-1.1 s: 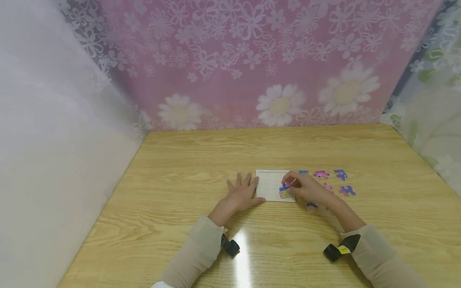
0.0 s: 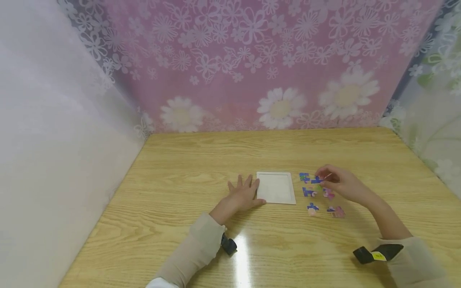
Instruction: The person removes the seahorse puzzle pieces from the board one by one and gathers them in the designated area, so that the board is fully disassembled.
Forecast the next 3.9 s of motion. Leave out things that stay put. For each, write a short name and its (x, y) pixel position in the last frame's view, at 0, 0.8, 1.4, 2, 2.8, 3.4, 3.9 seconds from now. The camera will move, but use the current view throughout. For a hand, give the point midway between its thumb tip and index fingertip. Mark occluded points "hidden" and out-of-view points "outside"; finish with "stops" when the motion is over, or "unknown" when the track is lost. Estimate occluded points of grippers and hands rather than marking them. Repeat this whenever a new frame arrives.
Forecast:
blue, peach and green jigsaw piece: (318, 182) (343, 191) (360, 207) (358, 210) (357, 210) (356, 211) hidden
right hand: (321, 179) (346, 188) (364, 199) (363, 202) (361, 204) (360, 205) unknown

